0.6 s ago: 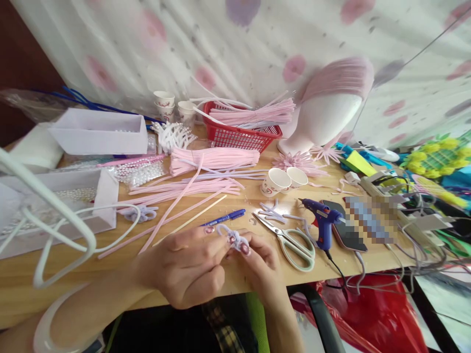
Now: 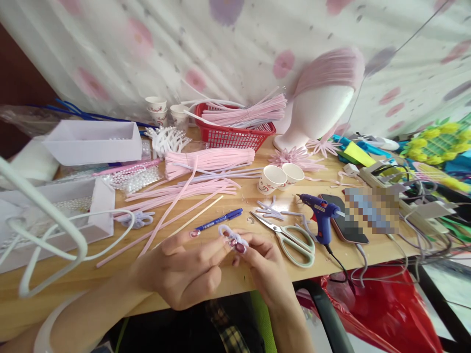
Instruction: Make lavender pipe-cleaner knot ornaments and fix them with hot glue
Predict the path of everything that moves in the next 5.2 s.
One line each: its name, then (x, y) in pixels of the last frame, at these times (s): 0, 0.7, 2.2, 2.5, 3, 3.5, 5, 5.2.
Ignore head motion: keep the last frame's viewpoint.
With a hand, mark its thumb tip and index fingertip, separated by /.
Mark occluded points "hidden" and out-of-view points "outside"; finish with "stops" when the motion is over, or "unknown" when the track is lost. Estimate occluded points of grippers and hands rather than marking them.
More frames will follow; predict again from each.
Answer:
lavender pipe-cleaner knot: (233, 238) (231, 236) (229, 235) (227, 234) (225, 232) stops
left hand: (209, 266)/(224, 279) (221, 235)/(228, 227) (229, 237)/(228, 231) (231, 237)/(228, 233) (227, 235)/(227, 232) (227, 234)/(225, 232) (222, 240)/(225, 226) (222, 237)/(226, 228)
right hand: (237, 244)/(236, 258) (233, 239)/(231, 246) (229, 238)/(230, 243) (228, 237)/(229, 243) (232, 234)/(231, 239) (240, 230)/(237, 233) (227, 235)/(227, 234) (227, 234)/(228, 239)

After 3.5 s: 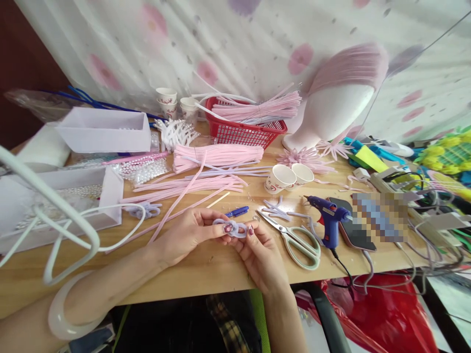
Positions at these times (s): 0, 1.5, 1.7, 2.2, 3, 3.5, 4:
lavender pipe-cleaner knot: (231, 228) (232, 227) (232, 227) (231, 223) (235, 228) (241, 231) (240, 228)
left hand: (235, 231)/(233, 229) (229, 237)/(232, 223) (229, 233)/(233, 225) (224, 226)/(231, 204) (216, 232)/(238, 210) (235, 236)/(237, 224) (239, 228)/(236, 224)
right hand: (249, 228)/(245, 231) (235, 232)/(234, 231) (234, 231)/(234, 236) (247, 226)/(239, 232) (238, 231)/(232, 232) (241, 230)/(239, 234) (238, 228)/(233, 229)

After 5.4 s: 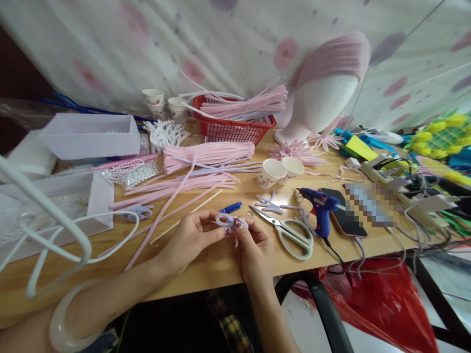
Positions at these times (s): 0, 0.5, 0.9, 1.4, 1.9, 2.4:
lavender pipe-cleaner knot: (230, 223) (227, 213) (222, 213) (217, 214) stops
blue hot glue gun: (322, 205) (322, 205) (322, 205) (322, 199) (282, 245) (260, 247)
left hand: (231, 230)/(228, 220) (229, 220)/(230, 214) (220, 215)/(221, 213) (215, 216)/(217, 213) (215, 220)/(209, 210) (215, 222)/(210, 212)
right hand: (237, 219)/(232, 228) (233, 212)/(229, 223) (308, 232)/(302, 241) (309, 203)/(316, 213) (267, 264)/(271, 264) (247, 249)/(250, 255)

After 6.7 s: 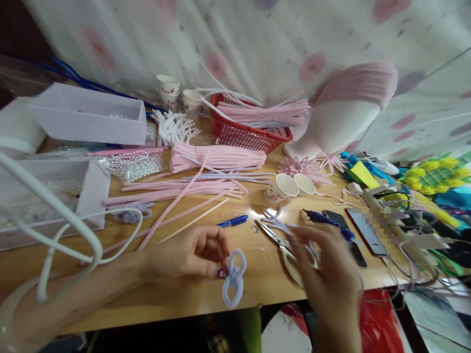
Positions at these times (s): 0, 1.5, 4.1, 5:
lavender pipe-cleaner knot: (234, 278) (224, 255) stops
long wooden stick: (194, 221) (316, 285) (269, 294) (266, 296)
left hand: (233, 279)/(225, 256) (215, 252)/(218, 255) (217, 259)/(227, 258) (218, 257)/(223, 258)

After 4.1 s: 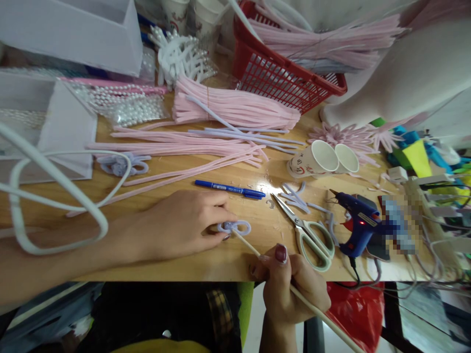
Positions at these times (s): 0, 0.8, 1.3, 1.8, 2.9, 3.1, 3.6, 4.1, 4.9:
long wooden stick: (302, 299) (295, 298) (312, 295) (317, 298) (317, 306) (312, 305) (305, 302) (311, 304) (320, 301)
right hand: (277, 245)/(263, 276) (265, 240)/(258, 276) (274, 235)/(262, 268) (278, 238)/(264, 271) (282, 244)/(266, 271) (279, 246)/(265, 275) (268, 241)/(260, 271) (270, 239)/(261, 270) (279, 241)/(267, 273)

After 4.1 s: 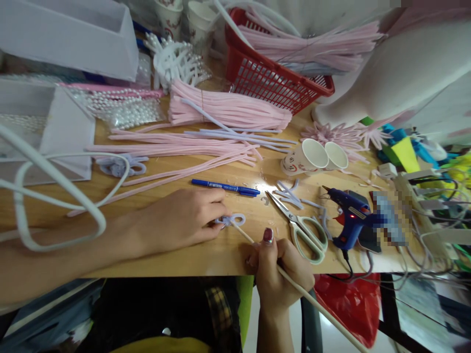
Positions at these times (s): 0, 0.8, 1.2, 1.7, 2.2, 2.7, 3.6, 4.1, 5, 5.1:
long wooden stick: (302, 291) (310, 287) (308, 289) (313, 285) (319, 277) (315, 283) (315, 285) (301, 285) stops
right hand: (264, 232)/(256, 262) (273, 234)/(262, 265) (267, 233)/(258, 263) (269, 224)/(260, 258) (283, 223)/(265, 255) (269, 224)/(259, 254) (272, 226)/(259, 256) (250, 236)/(250, 250) (248, 247)/(250, 250) (249, 249)/(251, 251)

